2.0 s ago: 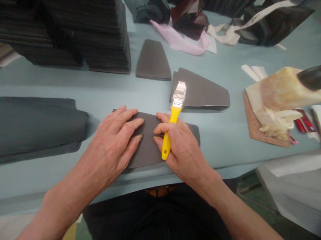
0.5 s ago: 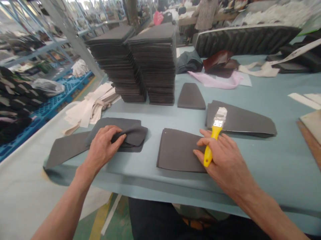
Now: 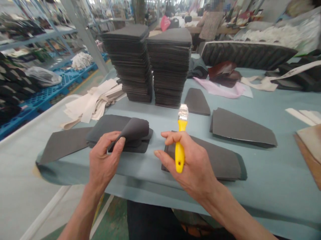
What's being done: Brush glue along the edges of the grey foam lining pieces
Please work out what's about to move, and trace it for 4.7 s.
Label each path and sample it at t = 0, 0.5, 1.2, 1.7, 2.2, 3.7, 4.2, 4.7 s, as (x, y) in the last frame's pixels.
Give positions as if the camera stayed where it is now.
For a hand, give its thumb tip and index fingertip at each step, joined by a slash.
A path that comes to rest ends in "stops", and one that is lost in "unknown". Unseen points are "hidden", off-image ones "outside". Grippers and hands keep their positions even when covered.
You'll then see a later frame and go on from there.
yellow-handled glue brush: (182, 135) (154, 122) (201, 144) (315, 147) (279, 151) (270, 148) (268, 149) (274, 150)
dark fabric panel: (129, 131) (123, 144) (153, 157) (197, 155) (208, 158) (187, 151) (186, 150) (192, 153)
left hand: (122, 139)/(124, 140) (98, 170)/(120, 171) (128, 151)/(127, 143) (162, 147)/(153, 145) (182, 155)/(165, 161) unknown
right hand: (158, 150)/(166, 146) (138, 134)/(142, 136) (183, 151)/(188, 155) (256, 144)/(269, 149) (245, 155)/(256, 158) (240, 152)/(253, 155) (240, 153)/(250, 155) (240, 155)/(251, 158)

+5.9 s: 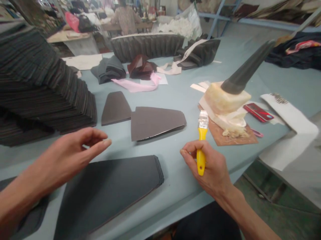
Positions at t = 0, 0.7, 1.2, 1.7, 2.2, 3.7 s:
yellow-handled glue brush: (202, 141) (217, 128) (203, 118) (201, 118) (159, 104) (154, 119)
right hand: (183, 150)/(188, 154) (218, 127)/(198, 125) (211, 109)/(195, 116) (207, 108)/(195, 117) (156, 105)/(150, 103) (146, 112)/(147, 122)

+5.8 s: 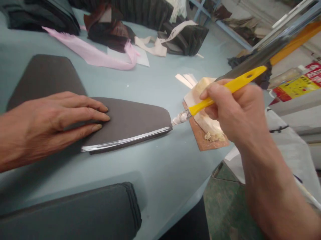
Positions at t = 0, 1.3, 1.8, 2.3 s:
yellow-handled glue brush: (219, 95) (116, 74) (150, 79) (178, 87)
left hand: (95, 128)/(106, 121) (98, 128)/(109, 130) (92, 137)/(111, 129) (85, 137)/(108, 127)
right hand: (205, 91)/(202, 102) (100, 56)/(112, 81) (136, 66)/(143, 87) (169, 78)/(169, 93)

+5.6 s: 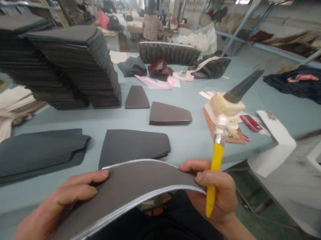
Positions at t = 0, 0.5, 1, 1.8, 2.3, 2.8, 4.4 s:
yellow-handled glue brush: (217, 163) (196, 180) (189, 143) (182, 135) (179, 134) (180, 131) (176, 133)
grey foam lining piece: (140, 183) (135, 202) (133, 145) (139, 142) stops
right hand: (179, 181)/(194, 185) (171, 194)/(188, 197) (165, 151)/(182, 150) (166, 141)/(178, 138) (166, 141)/(178, 137) (167, 142)/(182, 135) (166, 142)/(176, 138)

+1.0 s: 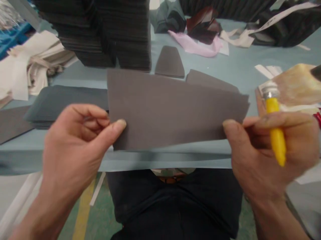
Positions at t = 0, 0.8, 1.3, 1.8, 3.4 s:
yellow-handled glue brush: (274, 122) (244, 112) (239, 110) (236, 107) (230, 109)
left hand: (121, 128)/(106, 121) (138, 117)/(137, 113) (138, 118)/(138, 114) (140, 117)/(139, 114) (138, 119)/(140, 119)
right hand: (217, 127)/(245, 130) (211, 117)/(231, 115) (210, 117)/(231, 114) (209, 119)/(233, 114) (209, 118)/(225, 116)

